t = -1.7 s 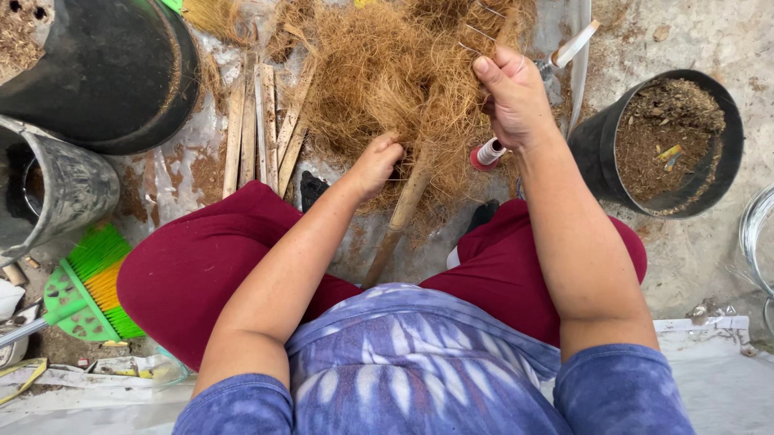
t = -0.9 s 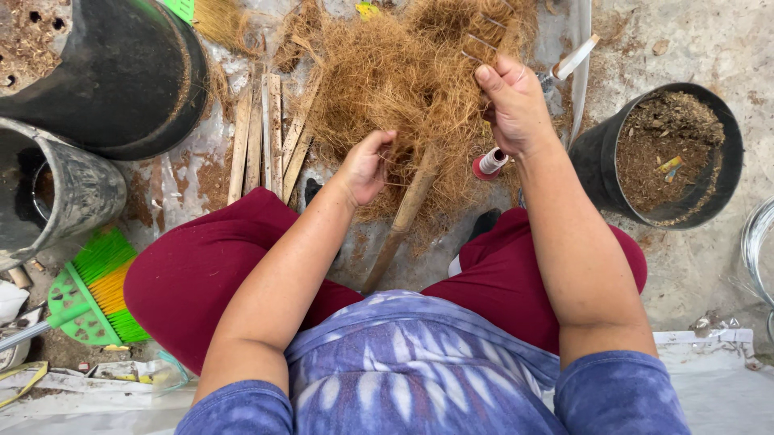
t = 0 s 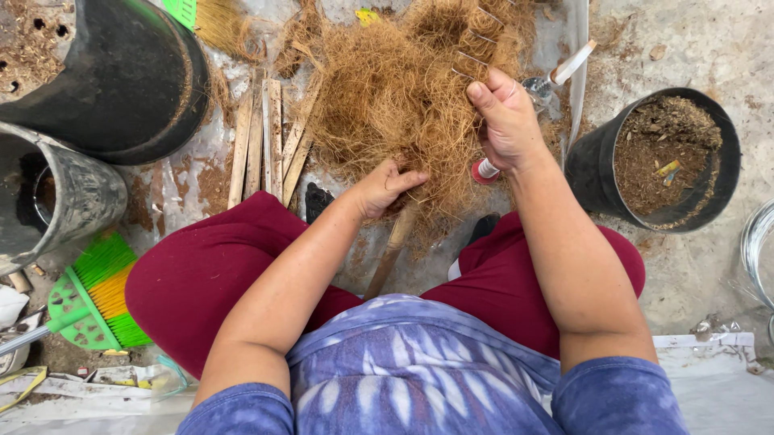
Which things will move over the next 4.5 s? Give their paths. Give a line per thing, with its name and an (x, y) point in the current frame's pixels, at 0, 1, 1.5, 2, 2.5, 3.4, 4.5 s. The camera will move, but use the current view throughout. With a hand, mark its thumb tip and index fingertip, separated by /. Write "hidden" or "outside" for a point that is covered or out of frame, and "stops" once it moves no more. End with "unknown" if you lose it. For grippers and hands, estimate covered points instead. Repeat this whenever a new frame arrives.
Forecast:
wooden pole wrapped in coconut fiber and string: (450, 121) (450, 124) (441, 121) (438, 123) (434, 125) (436, 122) (479, 131)
left hand: (429, 174)/(438, 162) (402, 136)/(426, 134) (410, 144)/(432, 147) (394, 131)/(435, 140) (402, 146)/(428, 138) (432, 167)/(438, 155) (454, 145)/(453, 172)
right hand: (471, 83)/(456, 68) (478, 91)/(464, 80) (457, 92)/(446, 83) (456, 103)/(442, 92) (447, 104)/(443, 105) (439, 161)/(467, 119) (490, 161)/(507, 143)

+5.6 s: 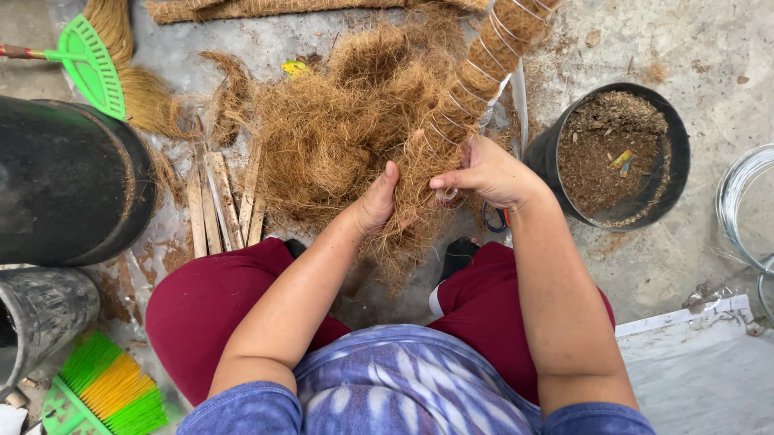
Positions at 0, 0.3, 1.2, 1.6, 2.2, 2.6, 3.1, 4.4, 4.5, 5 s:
wooden pole wrapped in coconut fiber and string: (440, 143) (435, 141) (417, 161) (417, 153) (415, 146) (429, 143) (429, 151) (416, 154) (398, 152) (399, 145)
left hand: (389, 160)/(440, 165) (392, 157)/(437, 158) (368, 165)/(423, 179) (378, 162)/(406, 165) (377, 180)/(402, 180) (393, 205)/(409, 196) (404, 224)/(420, 202) (411, 193)/(419, 190) (403, 189)/(412, 184) (402, 187)/(402, 192)
right hand: (435, 184)/(431, 151) (433, 176)/(433, 166) (415, 201)/(402, 189) (417, 161)/(396, 145) (422, 140)/(402, 130) (438, 135)/(421, 125) (431, 156)/(414, 122) (413, 170)/(405, 146) (416, 165)/(418, 137) (412, 176)/(415, 178)

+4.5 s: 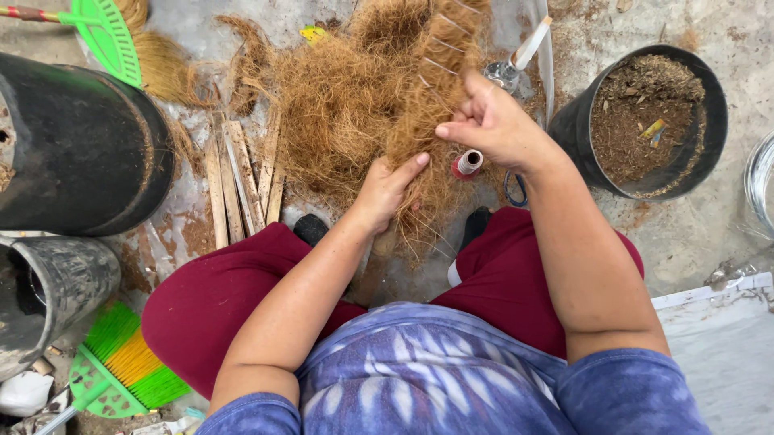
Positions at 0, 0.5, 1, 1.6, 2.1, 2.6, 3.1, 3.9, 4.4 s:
wooden pole wrapped in coconut fiber and string: (421, 118) (419, 115) (453, 125) (479, 134) (481, 143) (457, 129) (451, 123) (444, 129) (422, 119)
left hand: (425, 158)/(434, 154) (421, 158)/(421, 165) (432, 181)/(440, 168) (375, 147)/(444, 167) (415, 158)/(456, 185) (426, 169)/(446, 160) (377, 148)/(440, 152) (370, 131)/(425, 125) (404, 148)/(415, 135)
right hand: (441, 131)/(442, 103) (437, 142)/(440, 144) (451, 171)/(420, 119) (454, 173)/(446, 162) (456, 188)/(447, 177) (442, 161)/(436, 147) (442, 157)/(445, 147) (439, 174)/(427, 152) (419, 150)/(426, 143)

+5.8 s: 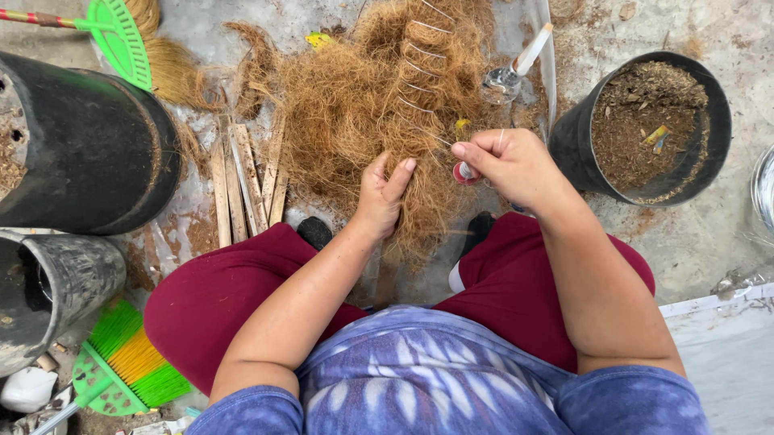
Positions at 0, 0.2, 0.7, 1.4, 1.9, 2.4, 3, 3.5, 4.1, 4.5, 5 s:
wooden pole wrapped in coconut fiber and string: (417, 126) (440, 129) (440, 129) (441, 127) (416, 125) (413, 121) (415, 120) (424, 125) (430, 125) (439, 134) (442, 131)
left hand: (412, 164)/(417, 152) (419, 181)/(435, 181) (405, 179)/(440, 203) (404, 149)/(427, 137) (395, 144)/(420, 142) (387, 136)/(413, 158) (416, 161)/(416, 133) (408, 150)/(427, 142) (410, 157)/(431, 154) (412, 169)/(438, 205) (412, 151)/(445, 155)
right hand: (457, 151)/(468, 174) (456, 150)/(466, 160) (440, 159)/(432, 164) (448, 131)/(449, 137) (429, 140)/(436, 131) (413, 170)/(410, 154) (415, 167)/(415, 155) (441, 153)/(455, 145) (449, 140)/(462, 153) (443, 175)/(412, 137) (437, 144)/(437, 141)

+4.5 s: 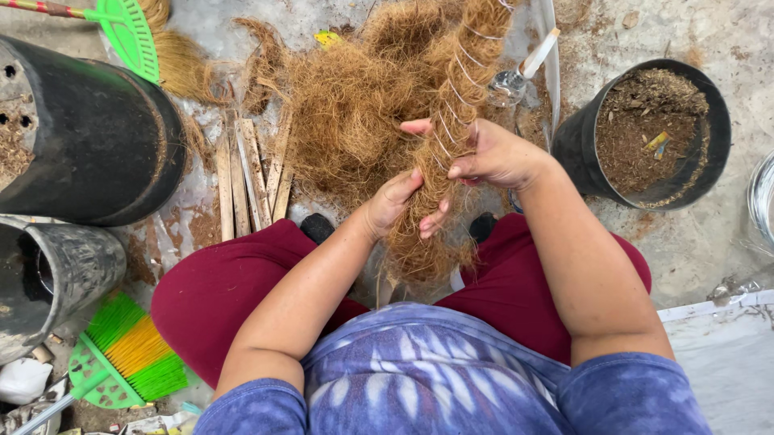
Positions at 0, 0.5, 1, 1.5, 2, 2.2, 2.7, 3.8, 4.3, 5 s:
wooden pole wrapped in coconut fiber and string: (446, 133) (449, 130) (438, 125) (417, 123) (437, 131) (442, 128) (433, 115) (432, 118) (444, 134) (454, 127)
left hand: (418, 167)/(443, 204) (418, 150)/(450, 155) (424, 157)/(438, 148) (407, 143)/(423, 149) (401, 160)/(437, 203) (410, 152)/(440, 179) (427, 151)/(431, 140) (408, 150)/(433, 148) (415, 156)/(444, 192) (410, 147)/(442, 177)
right hand: (450, 173)/(419, 135) (443, 143)/(443, 140) (439, 147)/(451, 124) (447, 162)/(460, 172) (437, 177)/(451, 169) (446, 169)/(437, 148) (424, 136)/(445, 122) (439, 153)/(445, 151) (435, 181)/(426, 157) (447, 145)/(450, 102)

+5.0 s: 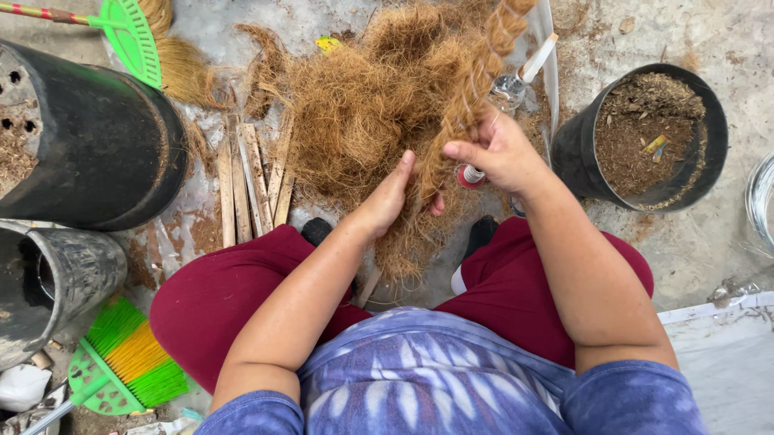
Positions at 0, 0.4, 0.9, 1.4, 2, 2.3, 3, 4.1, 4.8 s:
wooden pole wrapped in coconut fiber and string: (455, 130) (472, 128) (465, 110) (454, 106) (443, 98) (441, 97) (433, 94) (410, 95) (404, 108)
left hand: (411, 151)/(443, 180) (412, 180)/(410, 175) (404, 157)/(402, 156) (399, 185)/(403, 160) (400, 167)/(397, 163) (408, 163)/(397, 158) (403, 163)/(385, 163) (392, 158)/(366, 123) (405, 155)/(400, 136)
right hand: (448, 148)/(450, 106) (475, 133)/(474, 89) (454, 113)/(471, 79) (440, 113)/(461, 77) (432, 104)/(459, 66) (430, 106)/(470, 70) (422, 100)/(473, 65) (388, 100)/(440, 61) (389, 123)/(425, 72)

